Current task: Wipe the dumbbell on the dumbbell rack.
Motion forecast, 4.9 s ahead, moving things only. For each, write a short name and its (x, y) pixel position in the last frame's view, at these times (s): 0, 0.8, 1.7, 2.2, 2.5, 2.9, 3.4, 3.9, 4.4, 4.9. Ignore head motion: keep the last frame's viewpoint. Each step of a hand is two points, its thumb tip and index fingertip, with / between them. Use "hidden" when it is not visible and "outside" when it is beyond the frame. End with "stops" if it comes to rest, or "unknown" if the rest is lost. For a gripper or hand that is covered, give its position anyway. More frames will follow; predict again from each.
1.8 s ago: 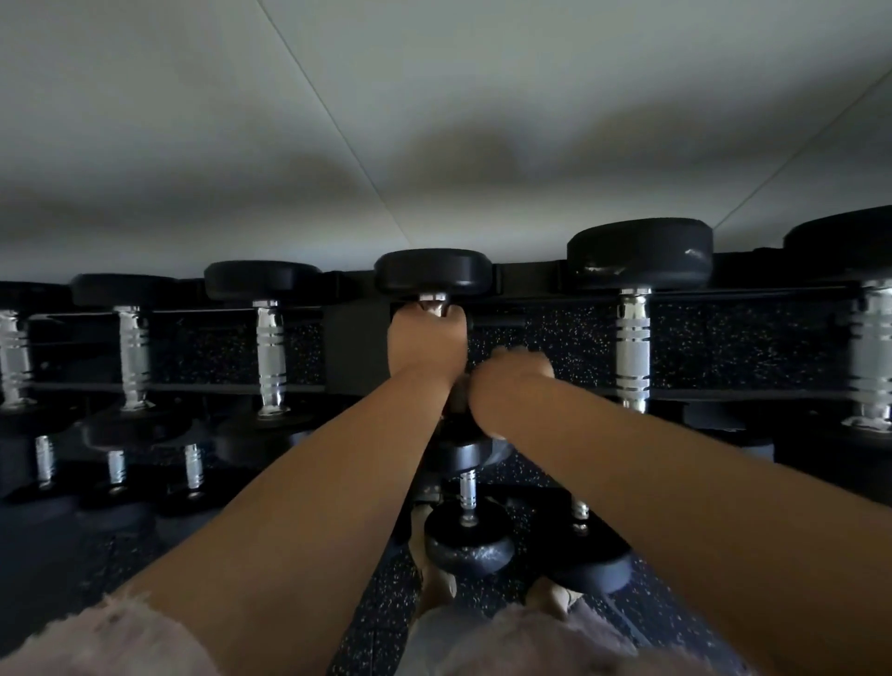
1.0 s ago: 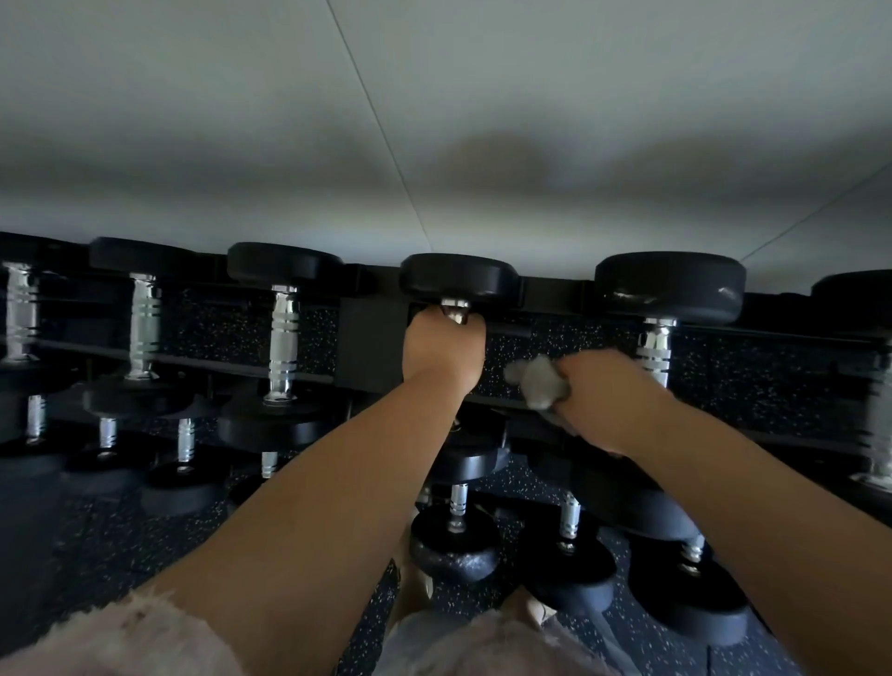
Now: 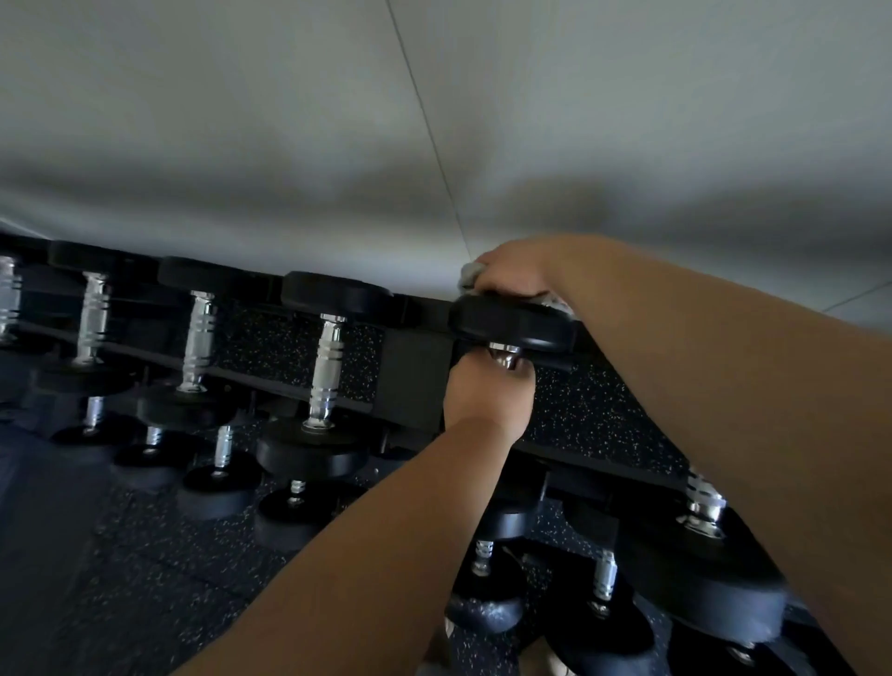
grey cleaning cloth: (481, 277) (485, 277) (568, 299) (716, 326) (671, 354) (702, 313) (680, 317) (738, 277) (780, 312) (820, 345)
left hand: (517, 362)/(514, 377) (517, 360)/(510, 375) (515, 359)/(508, 377) (516, 361)/(511, 378) (518, 362)/(513, 379) (515, 363)/(506, 381) (513, 362)/(509, 380) (513, 365)/(511, 383) (722, 425)/(641, 391) (725, 414)/(726, 430)
right hand: (483, 291)/(475, 301) (465, 277)/(474, 294) (546, 291)/(569, 320) (620, 385)/(625, 373) (680, 371)/(678, 328) (650, 370)/(676, 372) (681, 317)/(701, 340) (738, 269)/(743, 304) (754, 285)/(742, 332) (842, 335)/(803, 330)

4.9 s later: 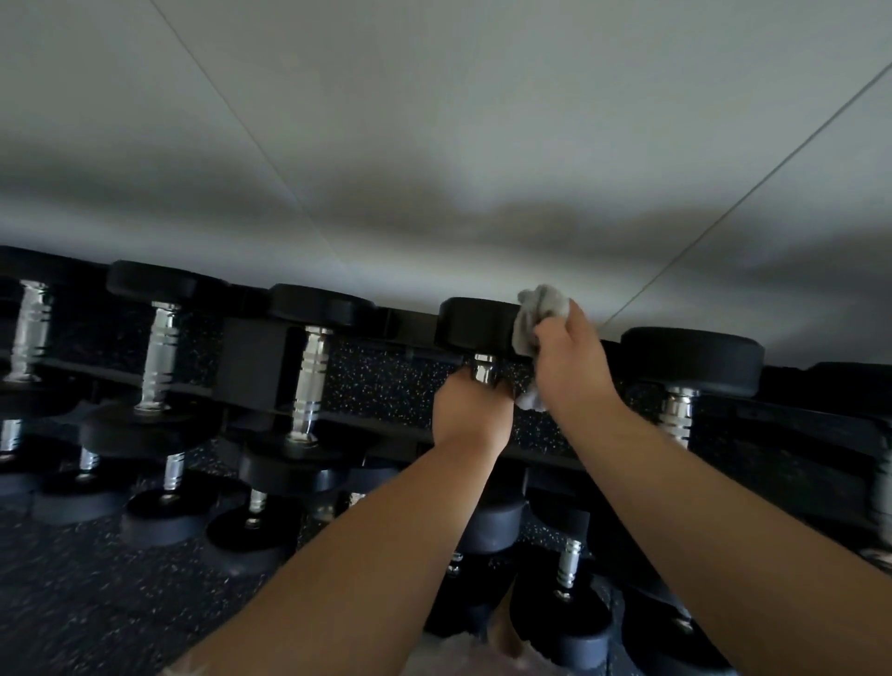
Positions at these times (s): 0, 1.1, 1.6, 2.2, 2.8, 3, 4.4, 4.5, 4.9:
grey cleaning cloth: (537, 321) (490, 271) (529, 280) (559, 420) (504, 512) (449, 517) (473, 524) (443, 511) (495, 508)
left hand: (498, 380)/(498, 393) (497, 385)/(496, 394) (495, 385)/(496, 396) (499, 380)/(497, 388) (516, 368)/(502, 385) (510, 375)/(496, 395) (504, 399)/(500, 398) (502, 399)/(498, 397) (508, 408)/(499, 402)
right hand: (547, 312)/(528, 309) (474, 267)/(499, 300) (507, 284)/(510, 303) (548, 390)/(545, 430) (503, 502)/(506, 491) (448, 518)/(483, 484) (471, 510)/(493, 483) (421, 510)/(463, 482) (390, 519)/(414, 489)

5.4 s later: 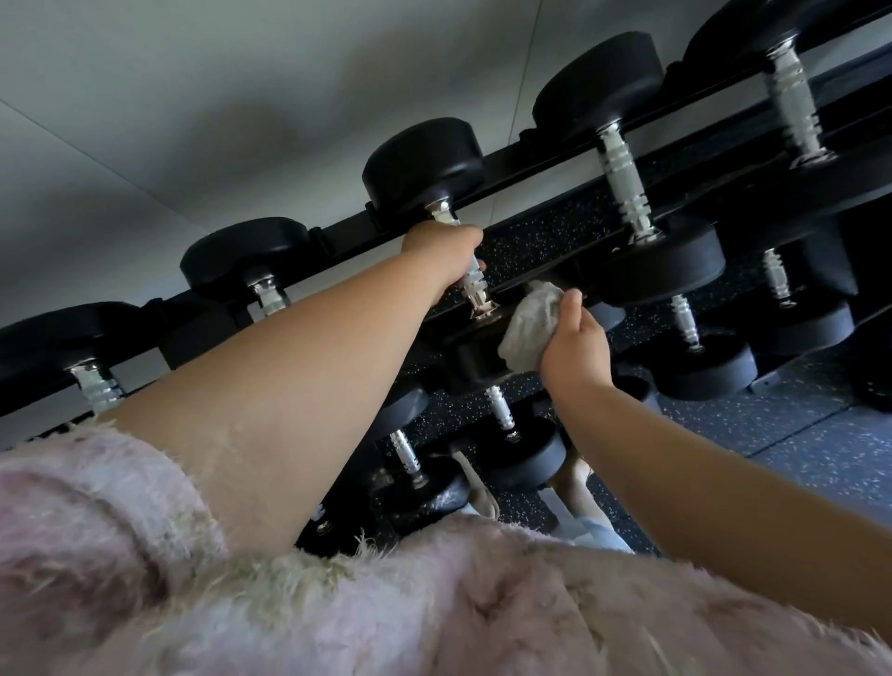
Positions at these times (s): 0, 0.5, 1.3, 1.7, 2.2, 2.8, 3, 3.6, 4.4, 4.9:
grey cleaning cloth: (531, 328) (521, 335) (520, 339) (523, 324) (433, 209) (425, 228) (467, 280) (732, 239) (683, 271) (681, 249)
left hand: (469, 238)/(460, 242) (467, 241)/(464, 247) (470, 249)/(469, 260) (457, 207)/(459, 261) (389, 317)/(376, 317) (392, 362)/(371, 378) (389, 363)/(370, 378) (507, 322)/(478, 314) (608, 350)/(606, 266) (602, 349)/(627, 272)
right hand: (566, 294)/(539, 302) (526, 322)/(534, 334) (504, 332)/(486, 353) (521, 337)/(533, 331) (429, 227)/(457, 216) (437, 243)/(438, 221) (504, 294)/(496, 280) (764, 229)/(733, 196) (704, 300)/(669, 235) (702, 245)/(690, 200)

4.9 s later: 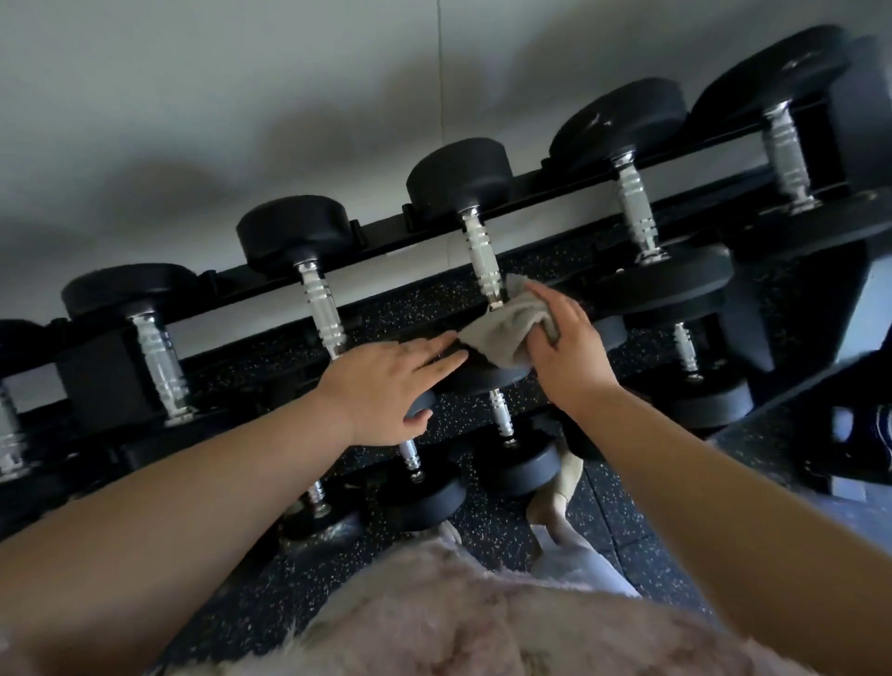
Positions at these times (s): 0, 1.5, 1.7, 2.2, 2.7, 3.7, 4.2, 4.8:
grey cleaning cloth: (509, 328) (500, 312) (475, 320) (464, 350) (497, 323) (469, 251) (439, 155) (425, 170)
left hand: (433, 409)/(462, 342) (428, 393)/(402, 382) (410, 381)/(392, 382) stops
right hand: (526, 326)/(518, 285) (457, 365)/(439, 340) (468, 401)/(457, 380) (460, 359)/(459, 331) (511, 306)/(506, 287) (458, 248)/(486, 241) (432, 204)/(430, 139) (433, 158)/(441, 146)

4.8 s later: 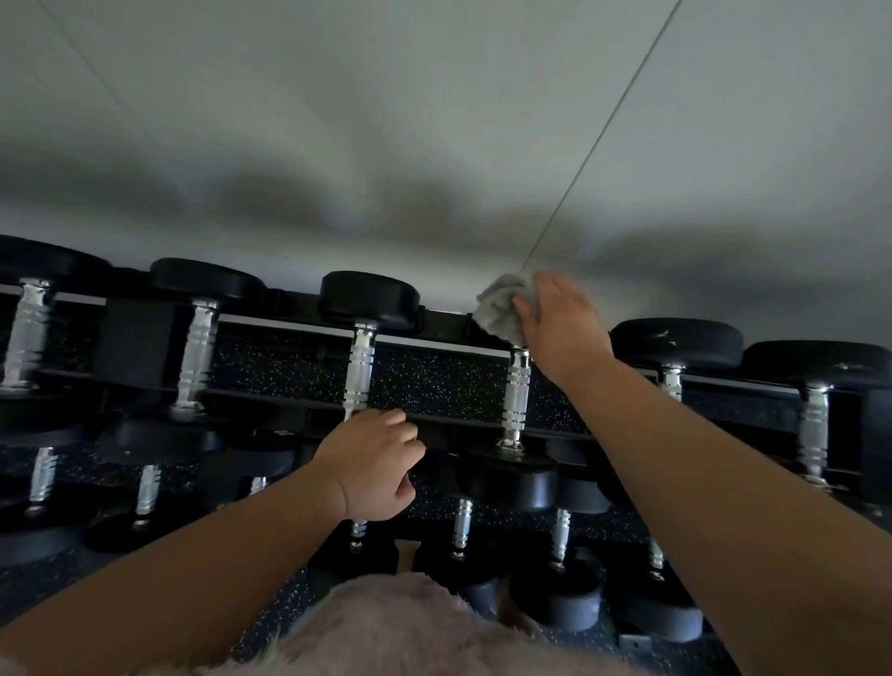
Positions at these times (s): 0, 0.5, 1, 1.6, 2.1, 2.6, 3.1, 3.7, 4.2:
grey cleaning cloth: (505, 305) (516, 303) (566, 341) (562, 315) (469, 260) (479, 293) (461, 311) (462, 315) (455, 318)
left hand: (401, 480)/(392, 473) (405, 484)/(393, 474) (406, 480)/(395, 472) (418, 469)/(400, 460) (415, 429)/(391, 434) (415, 437)/(393, 437) (420, 448)/(396, 444) stops
right hand: (516, 302)/(526, 292) (470, 316)/(477, 303) (579, 325)/(572, 354) (574, 318)/(572, 340) (464, 265)/(483, 271) (434, 326)/(432, 310) (443, 358)/(432, 326) (432, 353)/(435, 334) (399, 357)/(427, 333)

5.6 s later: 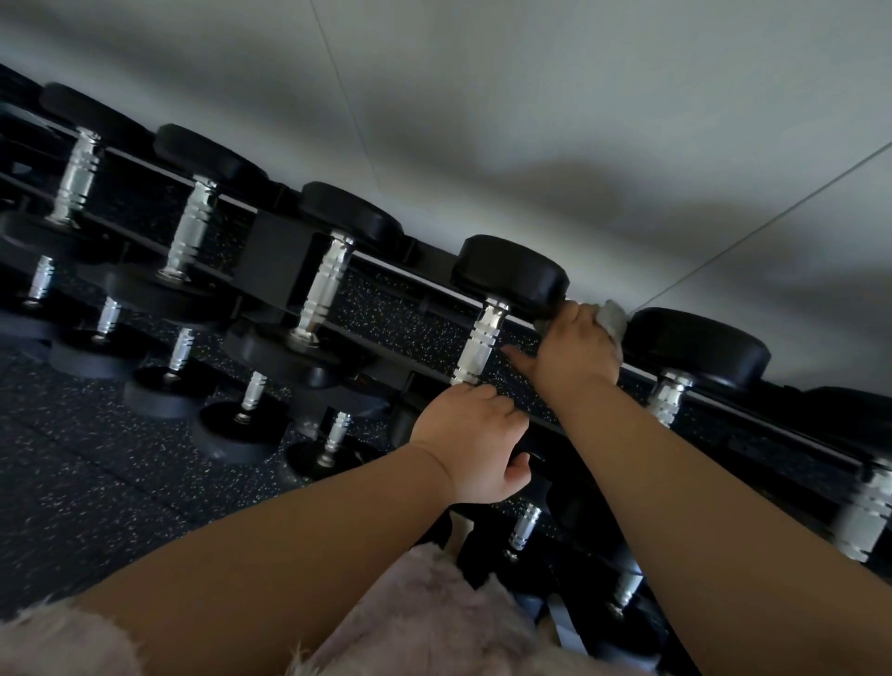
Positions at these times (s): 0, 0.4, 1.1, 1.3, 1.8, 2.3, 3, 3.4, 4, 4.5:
grey cleaning cloth: (604, 321) (562, 331) (645, 235) (628, 299) (577, 312) (575, 311) (571, 310) (577, 309) (636, 262) (744, 489)
left hand: (526, 453)/(501, 440) (525, 457)/(498, 443) (523, 452)/(496, 445) (519, 449)/(497, 441) (519, 440)/(497, 431) (516, 439)/(494, 429) (514, 437)/(493, 428) (516, 436)/(492, 428) (519, 440)/(491, 428) (519, 445)/(490, 441)
right hand: (504, 345)/(565, 316) (536, 343)/(569, 340) (638, 230)/(645, 212) (605, 298)/(604, 294) (571, 338)/(563, 305) (571, 333)/(579, 328) (585, 338)/(584, 314) (583, 334)/(591, 320) (617, 284)/(651, 278) (720, 492)/(719, 469)

